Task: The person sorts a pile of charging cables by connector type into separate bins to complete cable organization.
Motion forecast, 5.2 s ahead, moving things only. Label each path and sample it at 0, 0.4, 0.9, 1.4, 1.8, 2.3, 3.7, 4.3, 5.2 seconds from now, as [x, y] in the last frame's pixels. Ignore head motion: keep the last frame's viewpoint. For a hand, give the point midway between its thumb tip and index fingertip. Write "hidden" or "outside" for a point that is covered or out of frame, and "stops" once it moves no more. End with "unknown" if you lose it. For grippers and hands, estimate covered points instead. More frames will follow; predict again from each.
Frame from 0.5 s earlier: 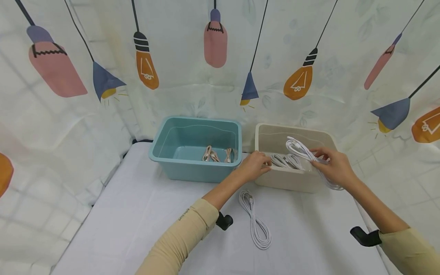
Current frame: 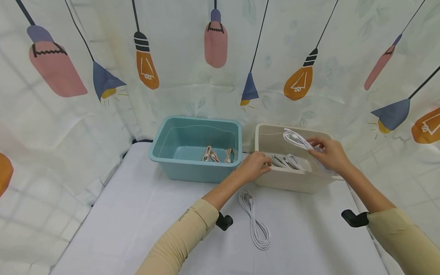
coiled white charging cable: [310, 147] [307, 141] [306, 138] hidden hidden hidden hidden hidden hidden
right hand: [303, 146] [301, 140] [301, 136] [303, 136] [302, 141] [301, 152] [273, 193] [251, 212] [248, 221]

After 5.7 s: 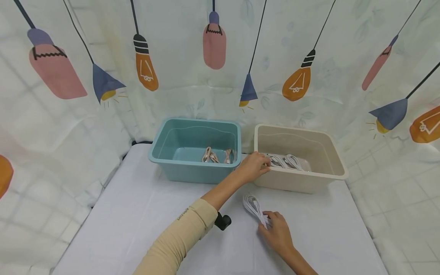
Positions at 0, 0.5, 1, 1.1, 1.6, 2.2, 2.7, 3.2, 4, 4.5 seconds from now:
coiled white charging cable: [263, 219] [272, 222] [282, 222] [285, 222] [297, 218] [309, 201] [313, 179] [311, 166] [307, 147] [306, 140]
right hand: [256, 223] [265, 225] [276, 227] [279, 227] [292, 223] [303, 204] [309, 182] [306, 168] [302, 147] [301, 141]

